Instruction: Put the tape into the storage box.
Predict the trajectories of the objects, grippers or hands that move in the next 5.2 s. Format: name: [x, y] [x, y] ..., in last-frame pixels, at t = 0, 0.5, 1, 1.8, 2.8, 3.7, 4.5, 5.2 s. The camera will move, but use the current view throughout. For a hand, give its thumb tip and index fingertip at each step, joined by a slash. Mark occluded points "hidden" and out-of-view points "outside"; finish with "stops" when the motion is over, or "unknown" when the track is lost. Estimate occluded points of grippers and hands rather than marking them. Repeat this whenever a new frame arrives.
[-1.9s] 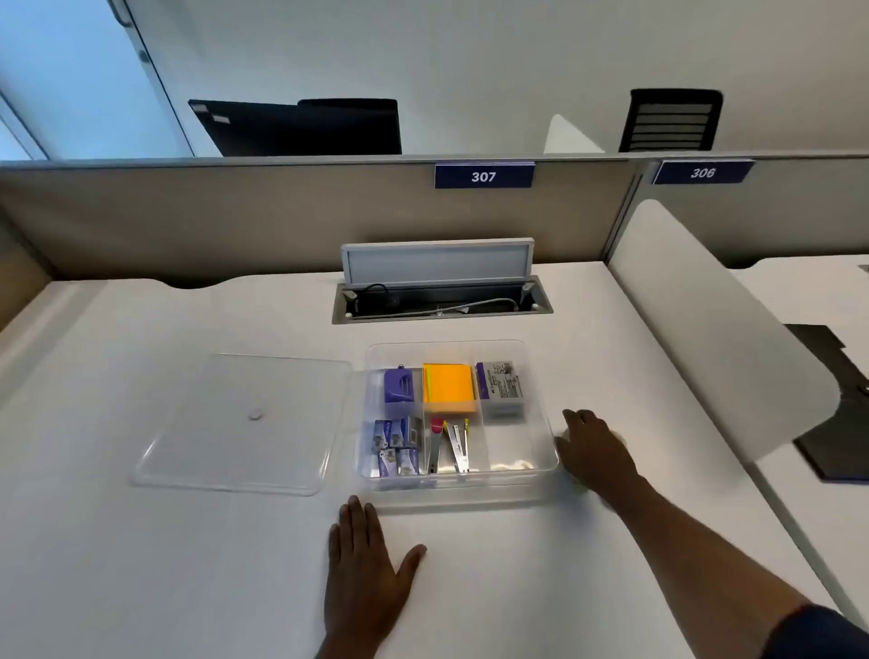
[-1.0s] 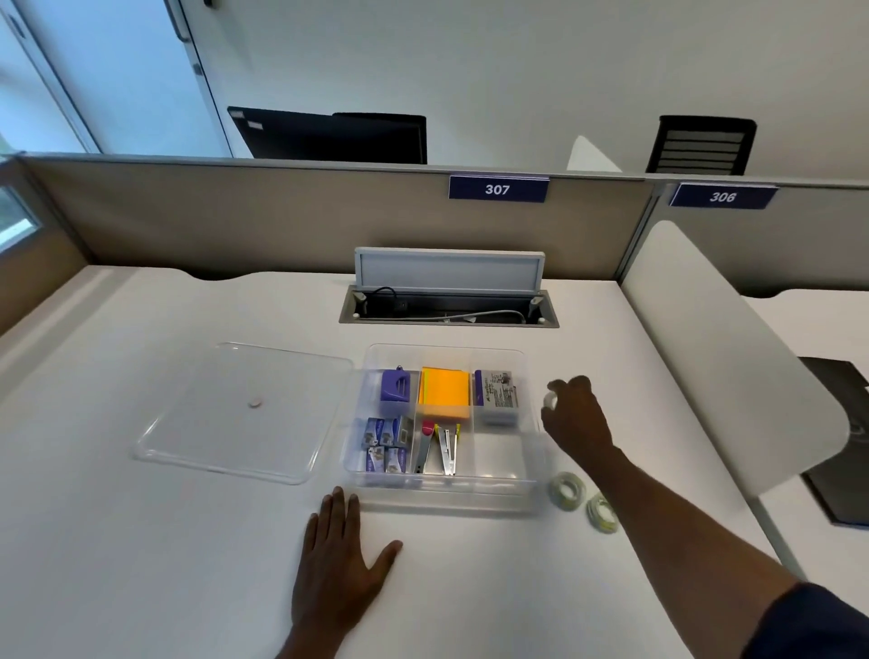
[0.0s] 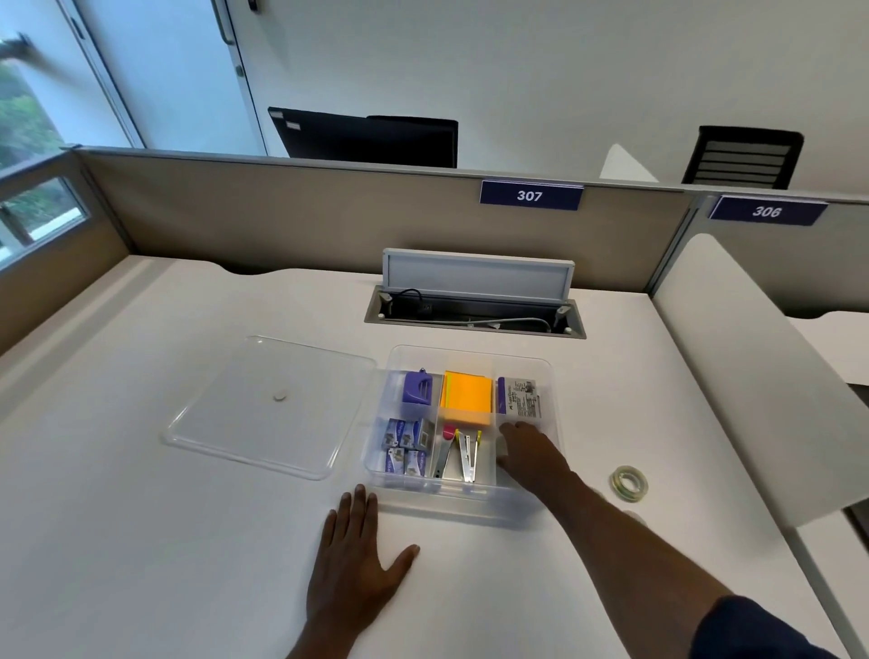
small roll of clear tape: [627, 482] [627, 482] [581, 472] [510, 455] [512, 476] stops
small roll of clear tape: [634, 518] [634, 518] [634, 518] hidden hidden [644, 546] [548, 409] [538, 436]
right hand: [495, 456]/[500, 431] [579, 418]/[584, 418] [615, 475]/[619, 472] [506, 464]/[500, 444] [553, 434]/[539, 417] [609, 548]/[623, 506] [541, 421]/[543, 395] [522, 448]/[516, 426]

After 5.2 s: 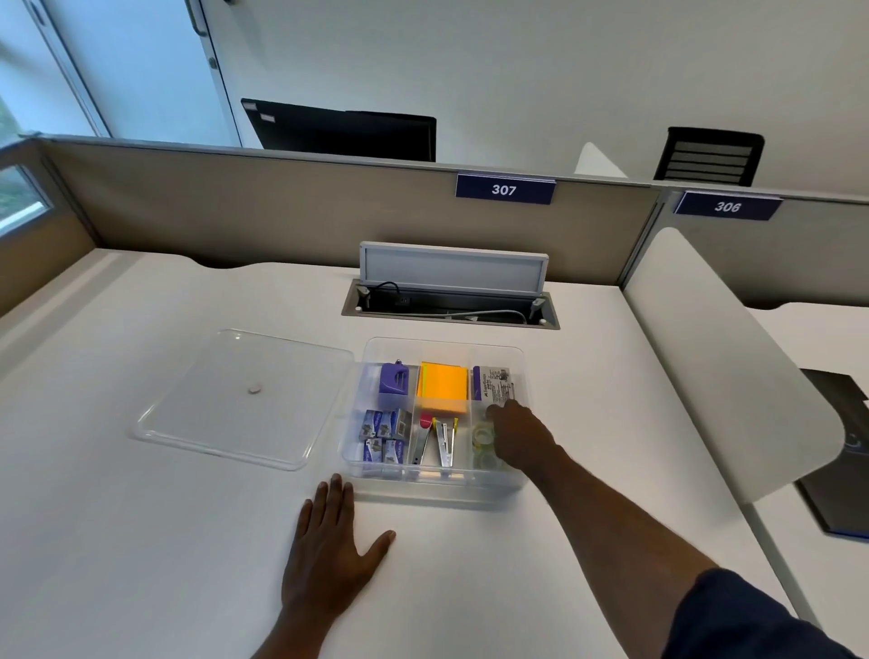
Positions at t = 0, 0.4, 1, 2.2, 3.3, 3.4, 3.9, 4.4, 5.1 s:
right hand: [496, 433]/[491, 413] [560, 406]/[559, 385] [546, 496]/[558, 479] [505, 452]/[493, 433] [489, 433]/[494, 421] [487, 435]/[494, 420] [488, 431]/[492, 415] [475, 434]/[481, 411] [478, 435]/[490, 409]

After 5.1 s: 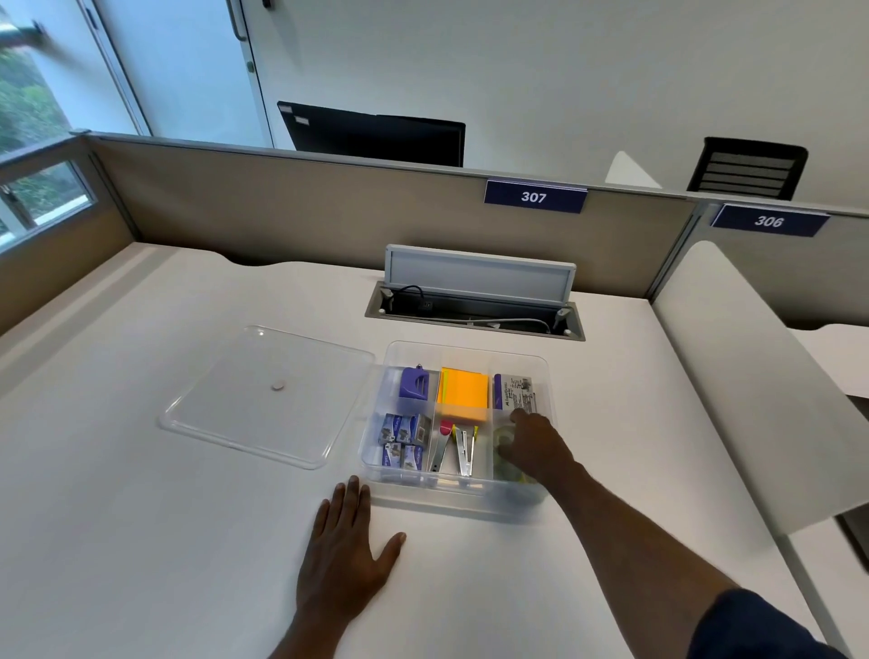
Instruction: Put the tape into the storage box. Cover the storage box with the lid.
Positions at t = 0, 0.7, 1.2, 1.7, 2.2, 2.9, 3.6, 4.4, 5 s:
clear plastic lid: [274, 391] [274, 391] [274, 391] [274, 391] [274, 391] [274, 391] [268, 388] [240, 378] [339, 267]
left hand: [399, 536]/[362, 484] [399, 534]/[361, 487] [400, 534]/[361, 487] [400, 534]/[361, 489] [400, 535]/[362, 488] [280, 459]/[263, 466] [233, 407]/[239, 435] [182, 348]/[190, 343] [341, 270]/[348, 250]
right hand: [498, 445]/[512, 419] [515, 465]/[516, 443] [496, 471]/[504, 447] [503, 457]/[511, 445] [510, 440]/[516, 429] [383, 375]/[398, 355] [317, 344]/[334, 338] [319, 328]/[334, 329] [441, 199]/[399, 234]

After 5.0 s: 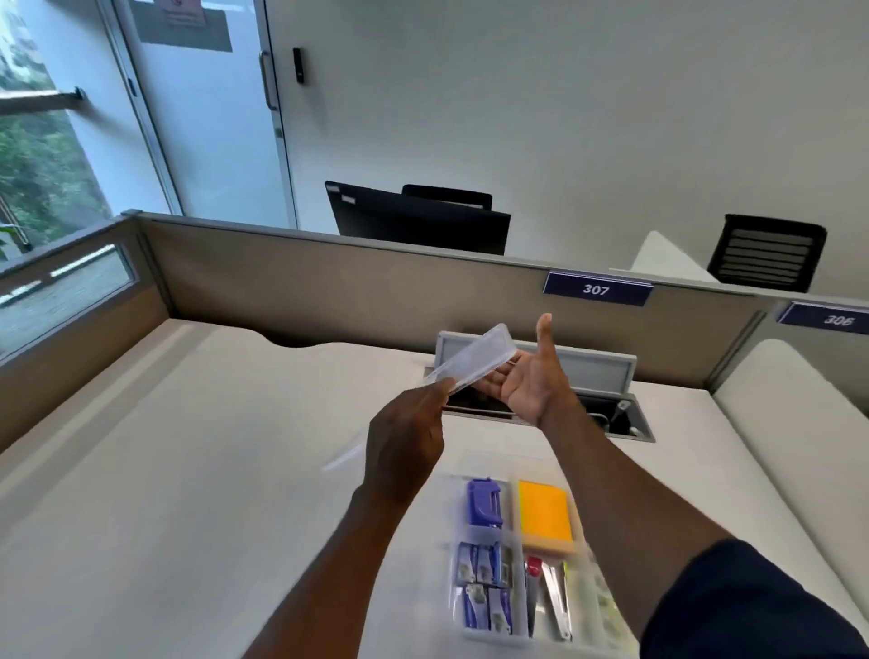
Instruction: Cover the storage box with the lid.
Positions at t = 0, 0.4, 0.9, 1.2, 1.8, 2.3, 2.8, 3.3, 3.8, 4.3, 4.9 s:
clear plastic lid: [432, 391] [524, 459] [558, 522] [558, 531] [556, 543] [559, 546] [561, 550] [559, 548] [557, 546] stops
left hand: [441, 401]/[448, 378] [497, 449]/[462, 421] [463, 506]/[456, 502] [454, 510]/[460, 520] [459, 509]/[453, 504] [448, 528]/[454, 579] [450, 541]/[457, 588] [450, 538]/[455, 576] [462, 488]/[467, 513] [464, 455]/[461, 481] [461, 455]/[460, 480]
right hand: [539, 318]/[482, 344] [603, 446]/[586, 427] [642, 501]/[648, 483] [647, 512]/[649, 498] [654, 521]/[651, 509] [653, 553]/[653, 561] [672, 581]/[672, 624] [668, 576]/[662, 615] [654, 507]/[651, 539] [641, 477]/[628, 501] [634, 481]/[629, 501]

